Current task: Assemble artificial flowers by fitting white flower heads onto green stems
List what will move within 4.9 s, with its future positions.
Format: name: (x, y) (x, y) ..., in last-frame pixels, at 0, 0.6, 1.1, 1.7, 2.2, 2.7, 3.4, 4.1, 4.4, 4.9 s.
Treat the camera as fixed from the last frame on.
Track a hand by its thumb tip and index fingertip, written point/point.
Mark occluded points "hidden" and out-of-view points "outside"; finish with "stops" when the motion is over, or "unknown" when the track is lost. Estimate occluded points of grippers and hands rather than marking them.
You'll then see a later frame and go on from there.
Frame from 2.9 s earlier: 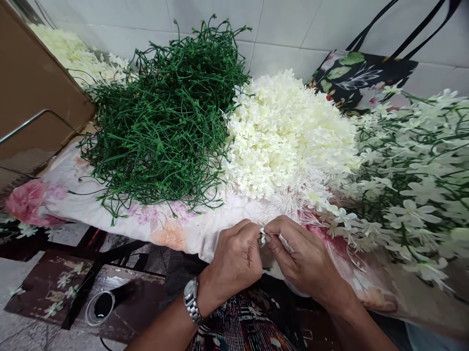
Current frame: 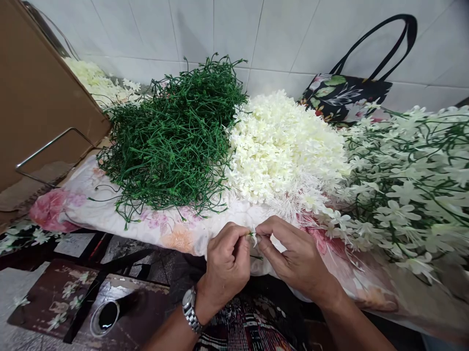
green forked stem: (254, 256) (246, 252) (252, 256) (242, 232) (244, 200) (251, 193) (249, 224) (259, 240) (248, 232) (247, 231)
white flower head: (254, 236) (246, 230) (233, 246) (228, 236) (249, 195) (245, 206) (238, 226) (252, 252) (240, 241) (235, 240)
left hand: (243, 236)/(254, 242) (239, 228)/(243, 235) (250, 251)/(247, 248) (243, 235)/(241, 238) (251, 198)/(258, 197) (250, 193)/(260, 190) (269, 229)/(259, 227) (257, 239)/(273, 238) (258, 234)/(262, 240) (253, 234)/(265, 236)
right hand: (263, 234)/(257, 241) (264, 235)/(259, 232) (277, 260)/(264, 263) (305, 229)/(295, 232) (292, 225)/(285, 231) (293, 227)/(285, 228) (284, 232)/(275, 242) (274, 232)/(268, 242) (267, 241)/(265, 230) (275, 235)/(274, 237)

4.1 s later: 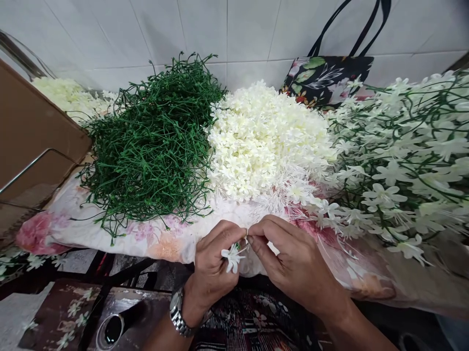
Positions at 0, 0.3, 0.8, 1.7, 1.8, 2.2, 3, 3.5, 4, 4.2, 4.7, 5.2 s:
green forked stem: (239, 244) (229, 236) (229, 235) (226, 255) (227, 255) (225, 252) (222, 254) (228, 255) (233, 254) (235, 255) (224, 252) (229, 254)
white flower head: (232, 257) (220, 247) (217, 245) (232, 254) (233, 253) (232, 249) (228, 251) (235, 254) (240, 255) (241, 254) (231, 252) (237, 255)
white flower head: (247, 236) (244, 238) (250, 233) (242, 238) (241, 237) (239, 235) (244, 242) (245, 244) stops
left hand: (238, 243)/(253, 240) (239, 236)/(242, 243) (235, 237)/(247, 238) (232, 254)/(226, 264) (233, 254)/(228, 264) (231, 252)/(227, 261) (234, 252)/(228, 266) (233, 259)/(228, 264) (231, 262)/(230, 262) (234, 262)/(233, 264) (234, 254)/(243, 259) (234, 256)/(245, 263)
right hand: (254, 233)/(249, 244) (247, 244)/(244, 232) (256, 236)/(254, 239) (249, 238)/(245, 248) (249, 237)/(243, 245) (246, 235)/(239, 243) (251, 247)/(244, 235) (252, 241)/(246, 249) (254, 242)/(248, 249) (254, 243)/(247, 251) (252, 243)/(247, 251) (251, 244)/(244, 253)

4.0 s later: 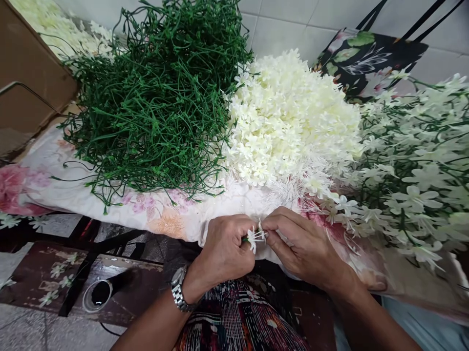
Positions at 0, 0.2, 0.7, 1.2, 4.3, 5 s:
green forked stem: (245, 238) (246, 239) (236, 235) (239, 237) hidden hidden
left hand: (241, 245)/(243, 246) (242, 245)/(245, 247) (246, 238)/(257, 244) (245, 240)/(257, 248) (249, 216)/(263, 215) (270, 161)/(275, 167)
right hand: (271, 228)/(263, 235) (270, 229)/(261, 236) (270, 229)/(264, 237) (267, 230)/(260, 238) (350, 198)/(339, 202) (286, 189)/(282, 199)

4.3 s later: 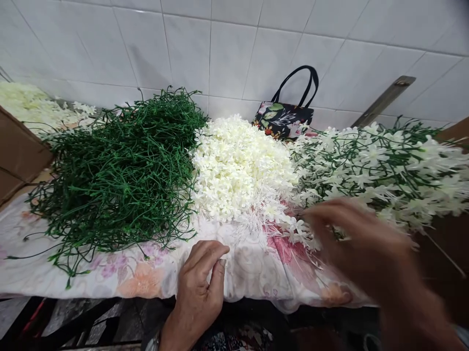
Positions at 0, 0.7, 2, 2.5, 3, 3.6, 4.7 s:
white flower head: hidden hidden (229, 249) (227, 252) (225, 255) (226, 255) (223, 264)
left hand: (218, 257)/(231, 253) (231, 201)/(238, 204) (228, 249)/(226, 246) (230, 253)/(228, 250) (224, 253)/(222, 250) (224, 258)/(222, 252) (218, 259)/(223, 267)
right hand: (287, 225)/(283, 229) (251, 222)/(249, 231) (242, 244)/(235, 235) (241, 247)/(237, 251) (238, 256)/(233, 262) (234, 257)/(232, 265) (226, 263)/(219, 264)

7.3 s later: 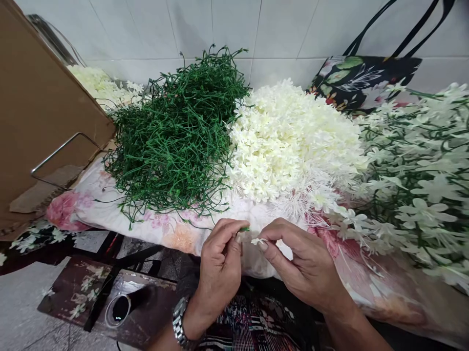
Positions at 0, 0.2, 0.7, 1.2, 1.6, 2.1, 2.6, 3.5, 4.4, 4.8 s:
white flower head: (259, 243) (259, 243) (256, 247) (253, 242) (252, 238) (258, 240) (255, 240) (253, 239) (254, 236) (220, 210)
green forked stem: (243, 230) (242, 236) (248, 244) (248, 240) (248, 238) (248, 239) (251, 240) (250, 239) (234, 253) (225, 261)
left hand: (239, 236)/(253, 231) (241, 237)/(251, 237) (246, 243)/(258, 249) (241, 240)/(252, 252) (240, 241)/(249, 258) (243, 239)/(255, 248) (244, 239)/(254, 255) (242, 240)/(249, 258) (243, 238)/(256, 242) (223, 218)/(223, 225)
right hand: (262, 242)/(260, 248) (262, 242)/(259, 247) (263, 245)/(257, 255) (258, 239)/(254, 248) (258, 237)/(253, 245) (270, 244)/(263, 242) (263, 238)/(257, 245) (261, 238)/(255, 245) (262, 234)/(258, 240) (242, 283)/(239, 257)

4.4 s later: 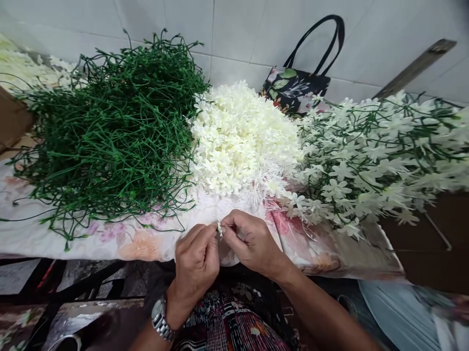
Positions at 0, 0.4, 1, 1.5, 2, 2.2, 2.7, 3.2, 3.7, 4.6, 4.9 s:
white flower head: (220, 230) (182, 209) (195, 268) (192, 215) (206, 179) (204, 179) (200, 179) (190, 190) (198, 205) (180, 205) (181, 224)
green forked stem: (200, 251) (190, 261) (210, 253) (204, 210) (200, 181) (199, 180) (194, 179) (203, 188) (211, 201) (194, 198) (196, 212)
white flower head: hidden hidden hidden hidden hidden hidden hidden (220, 190) (233, 199) (212, 197) (217, 213)
left hand: (210, 234)/(222, 235) (186, 218)/(186, 224) (215, 252)/(222, 253) (204, 216)/(204, 216) (200, 184)/(213, 178) (199, 176)/(211, 172) (199, 176)/(212, 173) (221, 190)/(212, 187) (232, 201)/(218, 201) (212, 196)/(204, 197) (217, 212)/(212, 208)
right hand: (227, 227)/(223, 234) (210, 279)/(205, 253) (229, 260)/(219, 267) (243, 214)/(237, 223) (243, 211)/(238, 224) (246, 210)/(239, 221) (253, 207)/(243, 214) (261, 205)/(256, 213) (249, 204)/(242, 208) (248, 184)/(242, 193) (232, 211)/(226, 223)

